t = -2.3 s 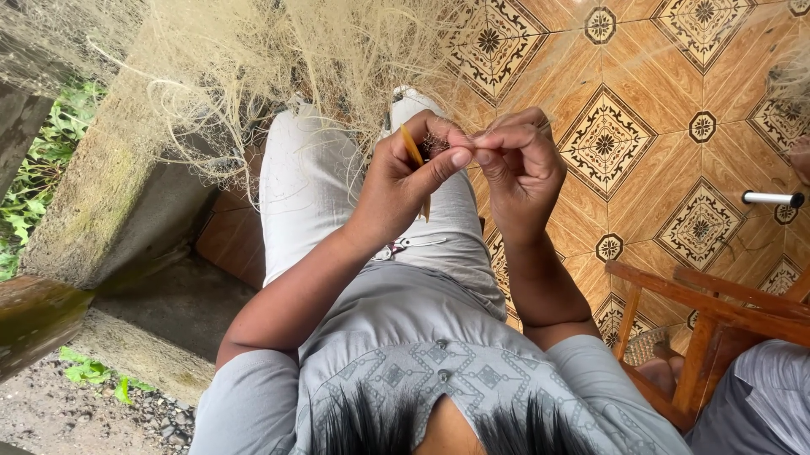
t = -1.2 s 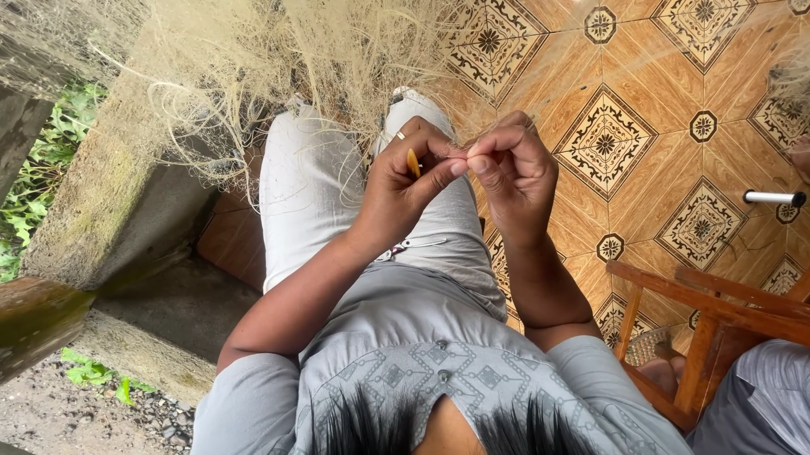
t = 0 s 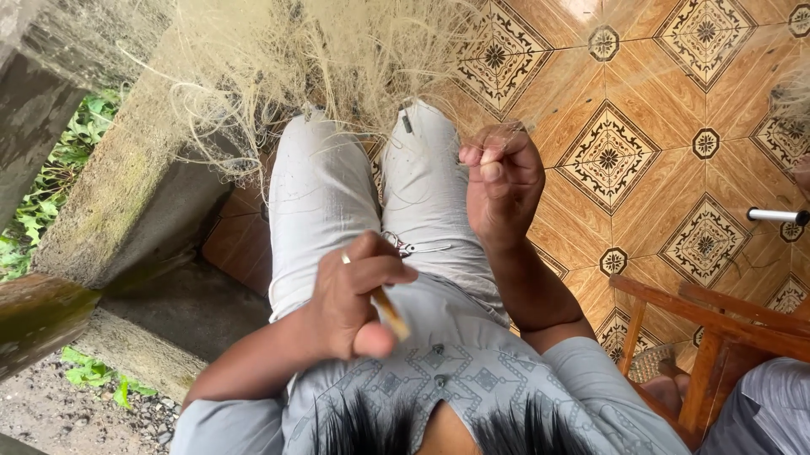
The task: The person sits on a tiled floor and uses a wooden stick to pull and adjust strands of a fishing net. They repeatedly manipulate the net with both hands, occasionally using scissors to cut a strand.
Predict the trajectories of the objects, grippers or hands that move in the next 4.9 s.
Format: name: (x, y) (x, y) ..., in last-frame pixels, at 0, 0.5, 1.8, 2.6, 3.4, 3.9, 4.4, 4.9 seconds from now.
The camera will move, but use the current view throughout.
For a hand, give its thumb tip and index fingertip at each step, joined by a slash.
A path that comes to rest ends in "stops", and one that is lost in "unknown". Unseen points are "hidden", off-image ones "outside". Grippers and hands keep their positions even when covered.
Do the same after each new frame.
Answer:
wooden netting needle: (386, 307) (374, 211) (426, 189) (474, 321) (415, 222) (327, 188) (351, 185) (359, 182)
pale fishing net: (327, 61) (329, 60) (326, 58) (311, 78) (322, 85) (331, 83) stops
left hand: (374, 364)/(409, 273) (407, 193)/(424, 173) (481, 191)/(502, 167) (478, 350)/(482, 372) (455, 216)/(481, 210) (443, 196)/(447, 177) (440, 196)/(441, 176) (449, 199)/(446, 199)
right hand: (489, 167)/(489, 164) (474, 169)/(472, 166) (470, 176)/(468, 175) (482, 166)/(485, 168) (481, 162)/(481, 162) (474, 164)/(473, 162) (466, 170)/(463, 167) (461, 168)/(461, 166)

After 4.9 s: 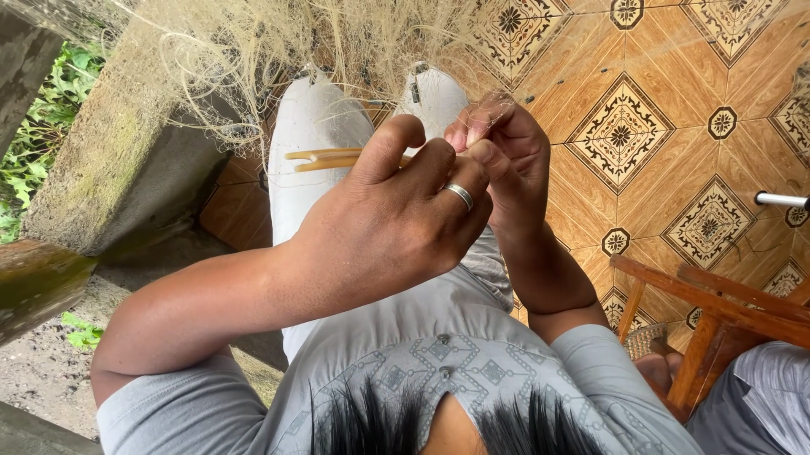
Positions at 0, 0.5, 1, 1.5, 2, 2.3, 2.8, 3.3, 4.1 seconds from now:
wooden netting needle: (367, 158) (442, 171) (290, 340) (388, 216) (386, 203) (382, 180) (407, 198) (402, 198) (374, 203)
pale fishing net: (335, 44) (321, 27) (301, 16) (297, 26) (291, 29) (302, 33) stops
left hand: (467, 181)/(462, 179) (503, 242)/(504, 233) (322, 327)/(331, 307) (440, 208)/(425, 194) (434, 203)/(449, 196) (426, 163)/(432, 166) (426, 180)/(429, 171) (411, 190)/(416, 173) (409, 186)/(406, 181)
right hand: (478, 145)/(478, 143) (481, 141)/(480, 135) (483, 125)/(485, 124) (476, 148)/(476, 143) (474, 159)/(472, 157) (458, 167)/(464, 163) (456, 166)/(460, 167) (451, 181)/(452, 173) (447, 176)/(451, 167)

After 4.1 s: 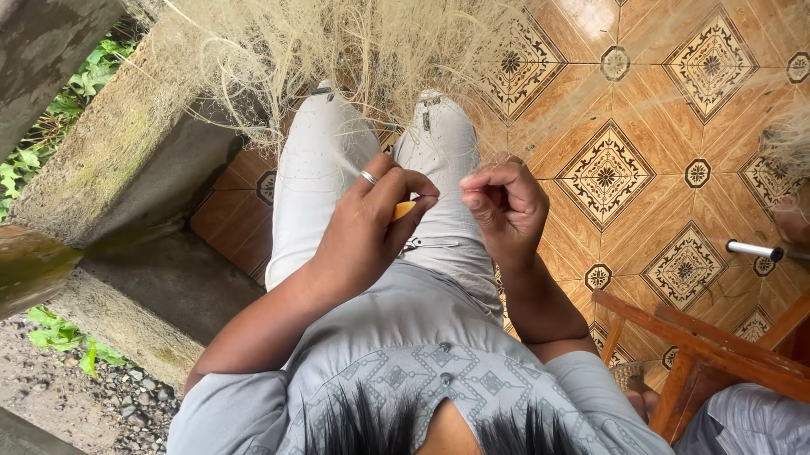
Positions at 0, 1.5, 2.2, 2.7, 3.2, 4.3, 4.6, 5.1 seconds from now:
wooden netting needle: (397, 211) (417, 154) (410, 144) (404, 193) (436, 208) (427, 254) (428, 246) (377, 236)
pale fishing net: (348, 53) (381, 45) (369, 37) (364, 40) (363, 42) (360, 45) stops
left hand: (431, 198)/(429, 193) (453, 144)/(451, 152) (445, 135)/(444, 143) (462, 206)/(447, 165) (482, 222)/(472, 153) (484, 255)/(464, 262) (474, 243)/(455, 248) (344, 175)/(382, 172)
right hand: (466, 192)/(469, 185) (544, 180)/(537, 164) (553, 168)/(553, 160) (543, 177)/(564, 163) (532, 179)/(560, 156) (508, 186)/(505, 175) (507, 189)/(502, 178) (500, 174)/(493, 172)

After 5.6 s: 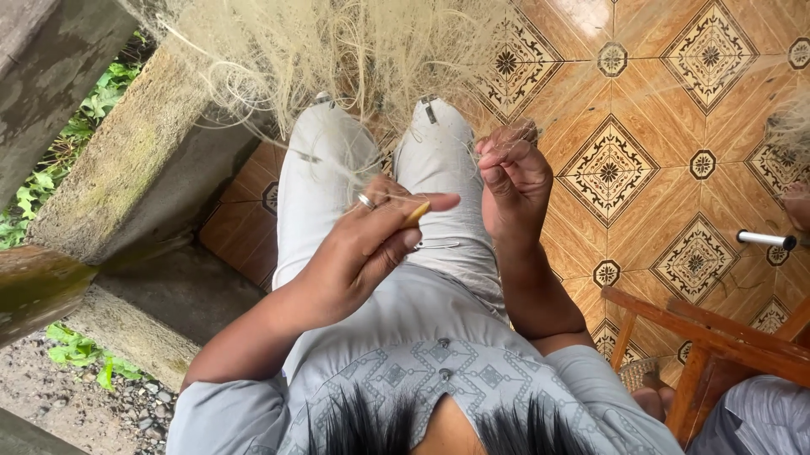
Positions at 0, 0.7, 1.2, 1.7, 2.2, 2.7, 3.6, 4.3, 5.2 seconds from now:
wooden netting needle: (413, 216) (429, 237) (378, 189) (393, 191) (464, 186) (513, 300) (451, 257) (437, 261) (269, 237)
left hand: (416, 234)/(441, 204) (417, 236)/(449, 218) (409, 178)/(438, 167) (430, 178)/(448, 174) (503, 235)/(513, 224) (555, 347)/(549, 352) (461, 264)/(459, 240) (467, 232)/(443, 189) (228, 242)/(247, 230)
right hand: (488, 167)/(484, 165) (493, 168)/(491, 166) (473, 180)/(474, 180) (466, 185)/(471, 182) (464, 186)/(467, 185) (480, 173)/(479, 176) (504, 175)/(494, 183) (505, 183)/(498, 192) (545, 193)/(485, 177)

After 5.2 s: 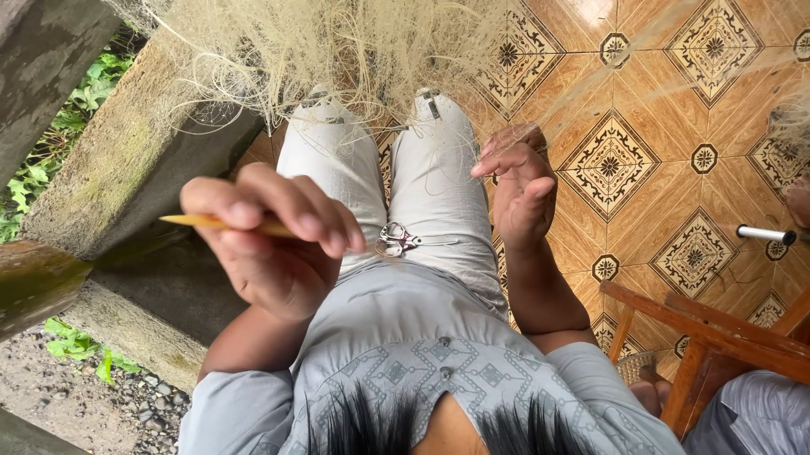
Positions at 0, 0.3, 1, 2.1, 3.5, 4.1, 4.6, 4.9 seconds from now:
wooden netting needle: (272, 227) (415, 200) (398, 254) (372, 226) (421, 225) (421, 224) (421, 223) (398, 216)
pale fishing net: (347, 53) (343, 53) (345, 57) (347, 53) (346, 32) outside outside outside
left hand: (231, 233)/(250, 220) (450, 244)/(441, 170) (429, 245)/(391, 263) (389, 215)/(366, 246) (435, 217)/(414, 240) (436, 217)/(414, 236) (432, 219)/(409, 237) (416, 213)/(396, 238)
right hand: (549, 184)/(488, 168) (554, 181)/(486, 166) (557, 186)/(486, 176) (478, 176)/(472, 169) (477, 207)/(471, 205) (474, 205)/(475, 204) (465, 202)/(468, 200) (474, 163)/(474, 161)

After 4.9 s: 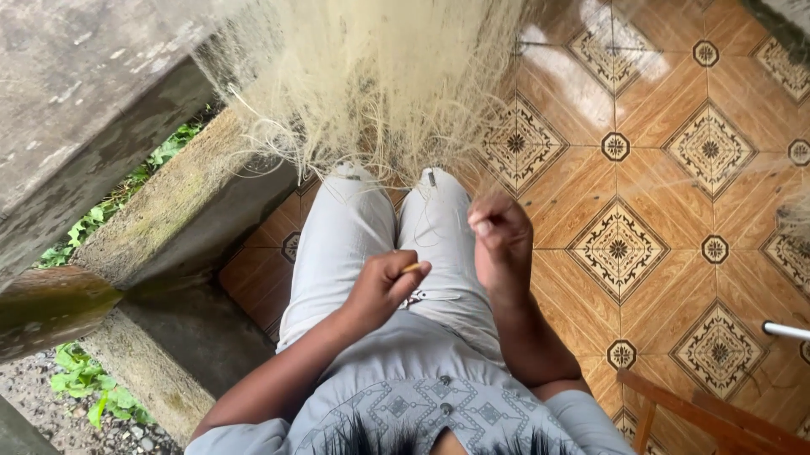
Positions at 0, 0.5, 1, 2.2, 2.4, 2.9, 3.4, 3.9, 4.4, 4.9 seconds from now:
wooden netting needle: (410, 268) (346, 266) (422, 248) (506, 296) (502, 337) (447, 290) (389, 263) (400, 279) (382, 295) (418, 263)
pale fishing net: (367, 86) (381, 108) (373, 116) (366, 127) (364, 130) (369, 129) (378, 132) (381, 134) (378, 133) (375, 134)
left hand: (426, 266)/(407, 287) (358, 270)/(385, 236) (440, 244)/(465, 228) (531, 342)/(524, 357) (527, 376)/(533, 373) (457, 294)/(455, 271) (444, 251)/(441, 262) (462, 287)/(473, 290) (358, 339)/(369, 335) (450, 281)/(437, 232)
right hand: (476, 225)/(477, 224) (496, 220)/(482, 214) (506, 233)/(493, 232) (489, 233)/(466, 231) (486, 228)/(475, 227) (506, 237)/(484, 239) (505, 248)/(473, 237) (492, 240)/(459, 231) (492, 232)/(464, 222) (492, 235)/(471, 226)

